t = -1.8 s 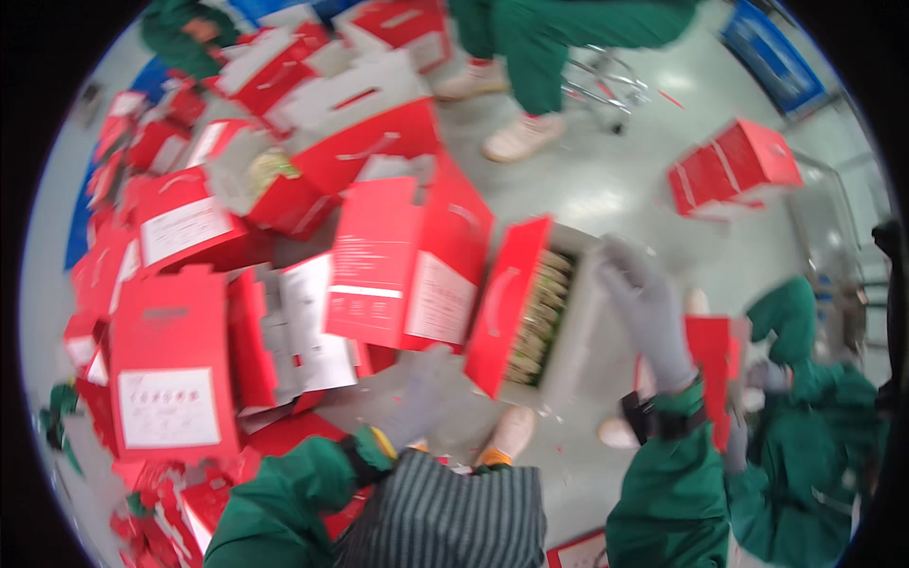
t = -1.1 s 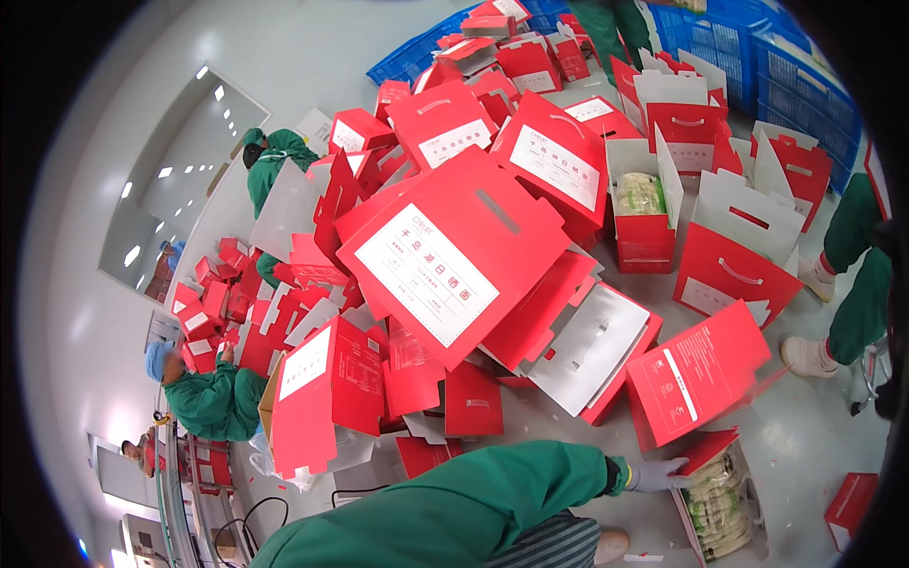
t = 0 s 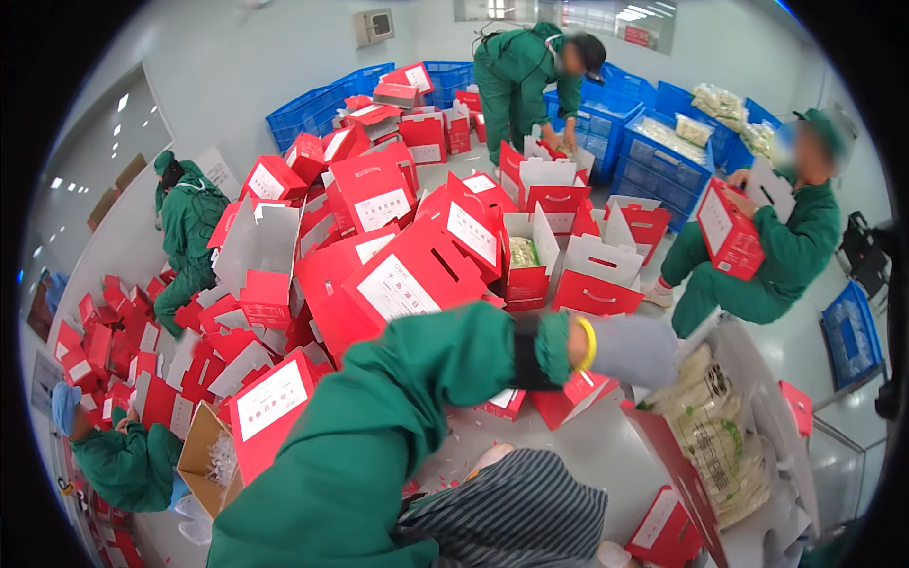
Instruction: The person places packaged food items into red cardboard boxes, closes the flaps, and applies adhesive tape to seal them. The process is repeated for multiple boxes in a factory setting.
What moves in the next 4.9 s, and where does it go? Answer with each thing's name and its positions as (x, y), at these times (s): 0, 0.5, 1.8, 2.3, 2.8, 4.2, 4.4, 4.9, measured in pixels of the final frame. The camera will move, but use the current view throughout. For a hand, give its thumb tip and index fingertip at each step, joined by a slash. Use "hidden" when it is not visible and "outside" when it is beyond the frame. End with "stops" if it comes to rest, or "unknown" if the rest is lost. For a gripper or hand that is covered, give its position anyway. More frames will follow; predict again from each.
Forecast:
red cardboard gift box with noodle packs: (717, 440) outside (498, 524) (500, 514) (502, 550) (507, 558) (514, 562) (515, 562)
left hand: (659, 383)/(641, 378) (420, 488)/(441, 469) (427, 558)/(478, 530) (441, 518)/(493, 500) (504, 506)/(537, 489) (450, 444)/(467, 433) (450, 470)/(442, 466) (437, 516)/(471, 528)
right hand: (768, 529)/(771, 523) outside (543, 559)/(555, 530) (525, 561)/(539, 513) (495, 563)/(514, 522) outside/(637, 547) outside outside

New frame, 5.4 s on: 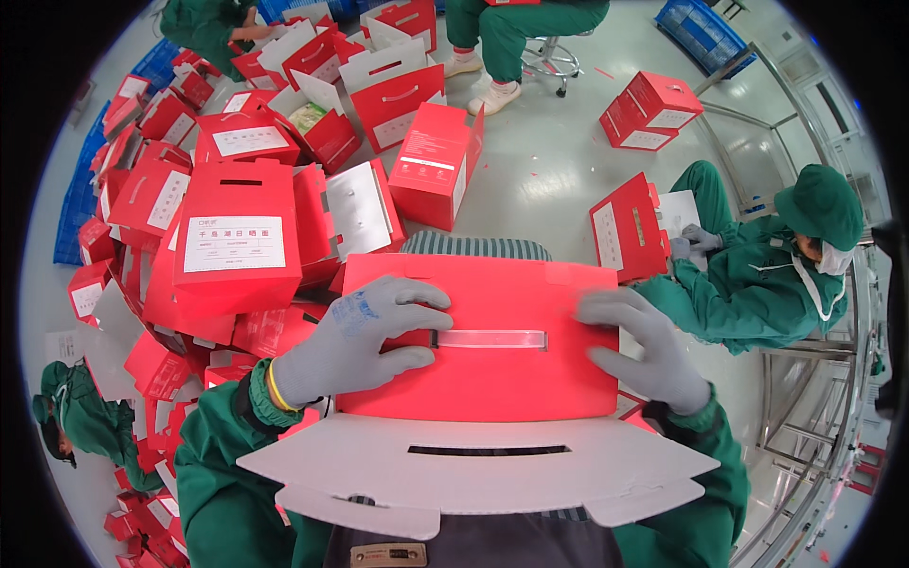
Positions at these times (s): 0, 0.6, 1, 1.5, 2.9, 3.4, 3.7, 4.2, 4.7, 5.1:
red cardboard gift box with noodle packs: (480, 355) (486, 319) (488, 311) (477, 309) (474, 354) (455, 344) (460, 332) (462, 340) (469, 342) (464, 348)
left hand: (424, 358)/(448, 321) (341, 227)/(385, 214) (390, 238)/(376, 196) (396, 236)/(382, 201) (426, 344)/(407, 278) (422, 356)/(418, 309) (411, 391)/(416, 369) (389, 430)/(399, 435) (400, 415)/(401, 391) (400, 498)/(383, 449)
right hand: (590, 360)/(578, 325) (605, 276)/(604, 273) (594, 276)/(620, 236) (534, 319)/(524, 298) (464, 301)/(435, 260) (474, 332)/(426, 263) (513, 299)/(487, 276) (463, 353)/(445, 293) (440, 343)/(439, 299) (458, 326)/(414, 282)

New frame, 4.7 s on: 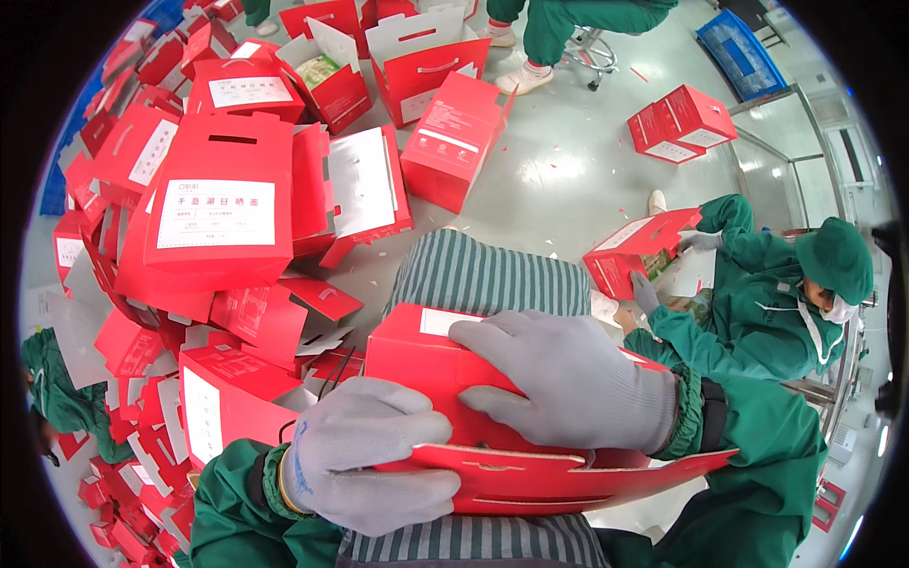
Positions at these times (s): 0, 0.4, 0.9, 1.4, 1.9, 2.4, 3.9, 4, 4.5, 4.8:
red cardboard gift box with noodle packs: (518, 412) (520, 430) (526, 412) (534, 414) (543, 410) (551, 413) (479, 427) (473, 426) (478, 435) (502, 390)
left hand: (437, 498)/(447, 484) outside/(429, 553) (409, 558)/(409, 521) (418, 545)/(402, 490) (445, 497)/(448, 448) (451, 477)/(462, 449) (456, 421)/(447, 341) (462, 420)/(449, 332) (459, 386)/(449, 328) (415, 388)/(435, 339)
right hand: (475, 397)/(475, 339) (500, 380)/(454, 325) (623, 385)/(597, 314) (629, 416)/(631, 359) (637, 397)/(634, 361) (646, 382)/(639, 354) (494, 406)/(486, 337) (497, 407)/(487, 344) (534, 393)/(518, 333) (513, 407)/(505, 344)

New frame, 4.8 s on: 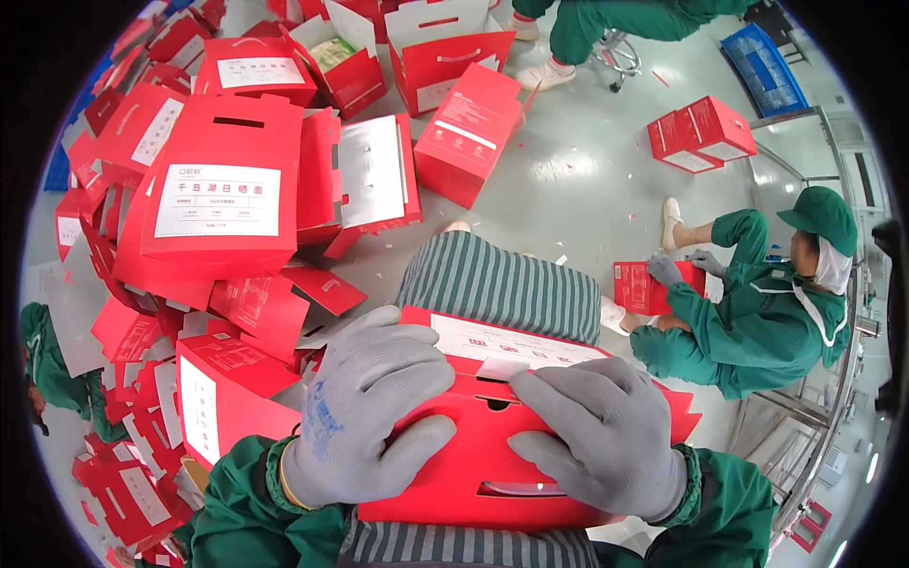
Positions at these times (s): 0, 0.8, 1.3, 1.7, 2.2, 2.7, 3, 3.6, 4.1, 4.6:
red cardboard gift box with noodle packs: (514, 426) (518, 411) (524, 400) (513, 428) (519, 445) (514, 439) (514, 442) (521, 440) (527, 434) (527, 409)
left hand: (424, 416)/(450, 373) (450, 406)/(453, 358) (424, 395)/(453, 352) (448, 371)/(450, 340) (448, 358)/(449, 333) (456, 352)/(453, 327) (460, 357)/(454, 332) (460, 358)/(455, 335) (463, 364)/(468, 335) (468, 341)/(470, 309)
right hand: (522, 439)/(520, 379) (544, 424)/(549, 377) (541, 413)/(541, 375) (549, 390)/(544, 361) (539, 363)/(521, 336) (510, 370)/(504, 335) (513, 360)/(511, 327) (521, 349)/(516, 329) (521, 344)/(515, 324) (522, 328)/(511, 301)

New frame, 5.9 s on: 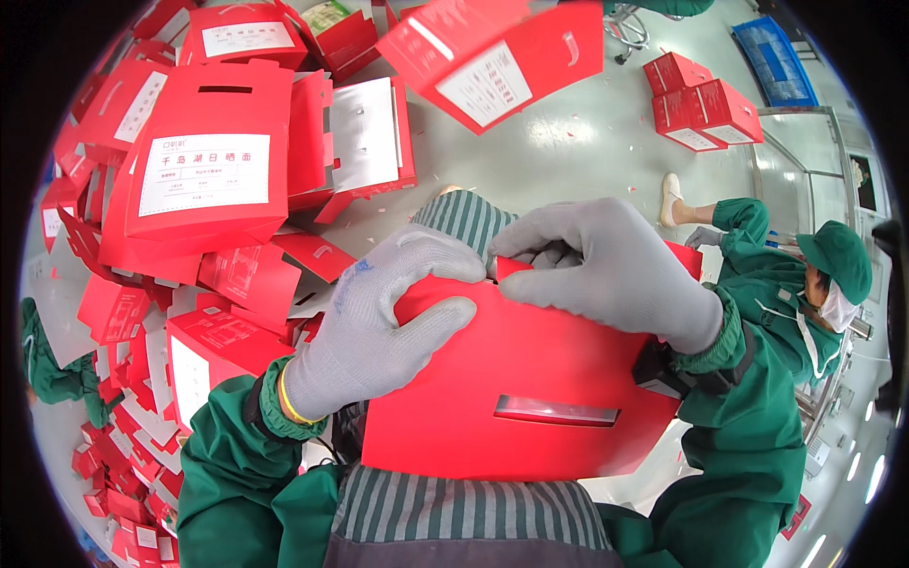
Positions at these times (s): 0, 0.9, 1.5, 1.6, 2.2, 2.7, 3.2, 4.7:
red cardboard gift box with noodle packs: (523, 376) (518, 373) (545, 379) (537, 377) (538, 412) (546, 412) (553, 416) (572, 410)
left hand: (452, 312)/(468, 278) (451, 310)/(466, 278) (456, 303)/(486, 249) (461, 297)/(488, 254) (570, 363)/(587, 322) (572, 367)/(591, 329) (567, 384)/(599, 345) (564, 376)/(614, 336)
right hand: (518, 290)/(507, 259) (532, 295)/(524, 277) (709, 309)/(678, 258) (651, 344)/(644, 307) (638, 395)/(630, 365) (628, 415)/(624, 365) (633, 400)/(638, 346) (650, 386)/(662, 327)

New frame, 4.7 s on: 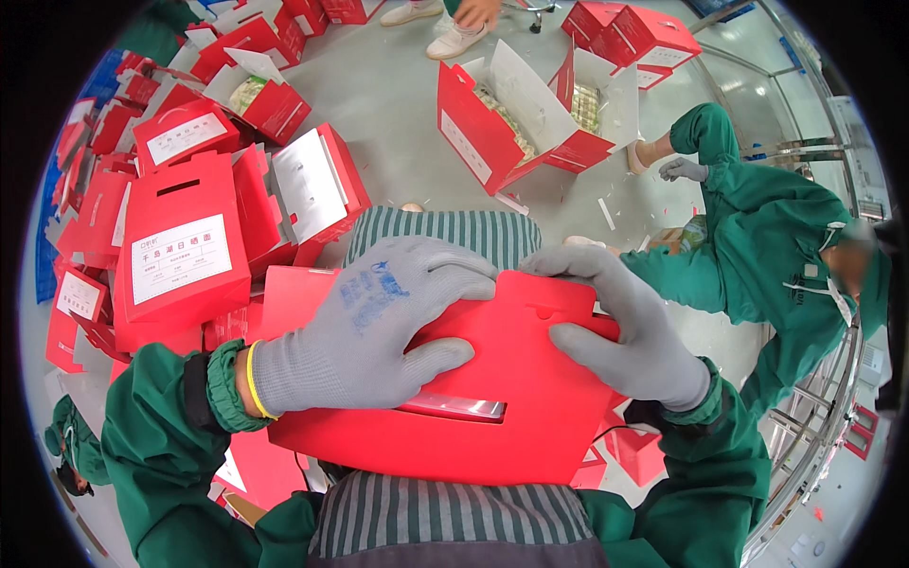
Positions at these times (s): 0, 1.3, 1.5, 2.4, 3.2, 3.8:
red cardboard gift box with noodle packs: (452, 381) (440, 353) (454, 340) (485, 320) (456, 367) (437, 375)
left hand: (449, 348)/(483, 289) (446, 357)/(489, 302) (445, 360)/(486, 303) (463, 340)/(500, 277) (459, 337)/(489, 272) (470, 340)/(490, 279)
right hand: (554, 335)/(539, 260) (555, 356)/(557, 315) (559, 365)/(557, 324) (570, 321)/(578, 295) (611, 259)/(613, 216) (577, 274)/(573, 261)

